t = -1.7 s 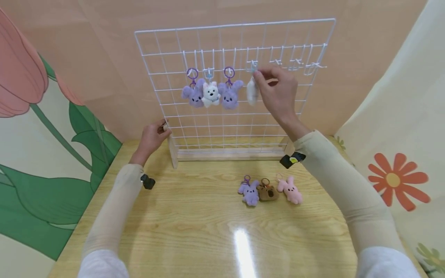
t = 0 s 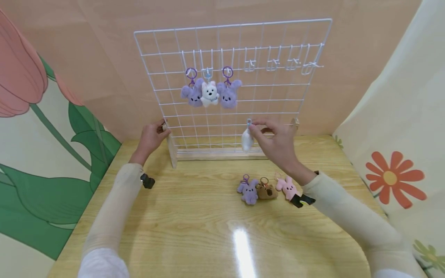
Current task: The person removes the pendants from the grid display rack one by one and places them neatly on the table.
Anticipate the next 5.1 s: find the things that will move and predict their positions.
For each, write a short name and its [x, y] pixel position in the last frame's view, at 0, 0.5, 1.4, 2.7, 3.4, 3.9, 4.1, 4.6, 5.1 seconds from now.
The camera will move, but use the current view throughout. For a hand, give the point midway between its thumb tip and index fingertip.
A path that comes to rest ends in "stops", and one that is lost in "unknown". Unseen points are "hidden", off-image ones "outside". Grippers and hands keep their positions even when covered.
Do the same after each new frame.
white bear plush keychain: [247, 140] [245, 152] [237, 170] [232, 196] [229, 198] [229, 192] stops
right hand: [258, 126] [256, 138] [247, 159] [241, 187] [239, 189] [237, 182] [236, 181] stops

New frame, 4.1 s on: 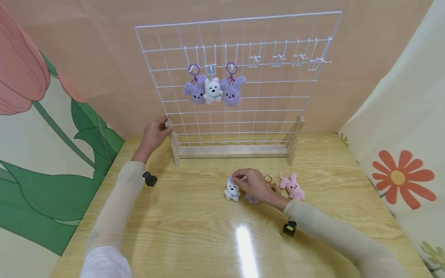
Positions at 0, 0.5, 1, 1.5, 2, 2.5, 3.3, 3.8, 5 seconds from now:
right hand: [239, 180] [240, 180] [242, 178] [244, 163] [249, 141] [255, 104] [245, 74] [241, 74] [245, 73]

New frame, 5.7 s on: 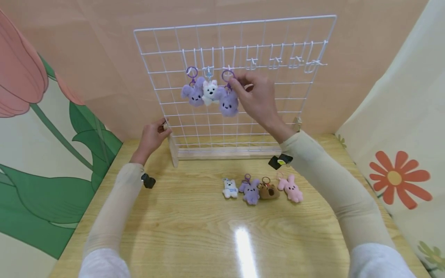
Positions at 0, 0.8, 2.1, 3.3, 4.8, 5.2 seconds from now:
purple bunny plush keychain: [228, 103] [226, 124] [217, 161] [210, 191] [214, 190] [214, 189]
right hand: [238, 80] [236, 105] [226, 147] [218, 183] [222, 178] [222, 177]

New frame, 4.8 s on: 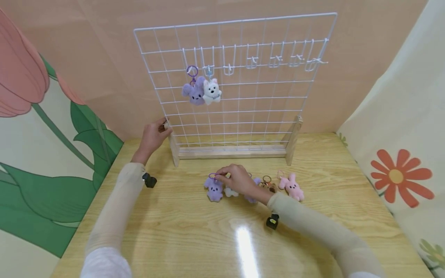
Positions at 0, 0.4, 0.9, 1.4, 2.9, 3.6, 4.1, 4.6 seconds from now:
right hand: [223, 177] [222, 176] [223, 177] [227, 171] [230, 101] [221, 78] [217, 77] [214, 78]

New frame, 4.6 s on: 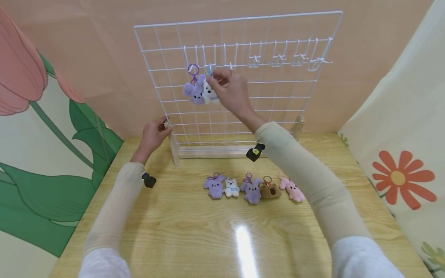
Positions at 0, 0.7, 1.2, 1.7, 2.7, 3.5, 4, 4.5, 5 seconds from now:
white bear plush keychain: [209, 91] [209, 93] [208, 98] [207, 111] [204, 145] [199, 172] [196, 182] [196, 190] [196, 193]
right hand: [216, 77] [218, 78] [218, 83] [215, 97] [209, 135] [205, 161] [202, 172] [201, 181] [201, 184]

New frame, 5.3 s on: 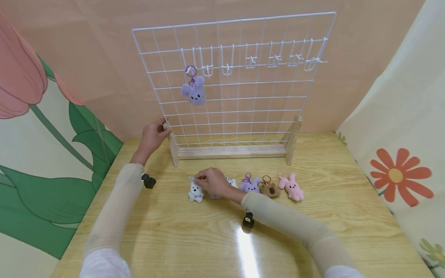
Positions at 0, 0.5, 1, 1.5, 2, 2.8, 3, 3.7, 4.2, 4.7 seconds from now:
right hand: [202, 181] [203, 181] [205, 178] [207, 162] [209, 138] [212, 93] [210, 86] [206, 80] [202, 77] [200, 73]

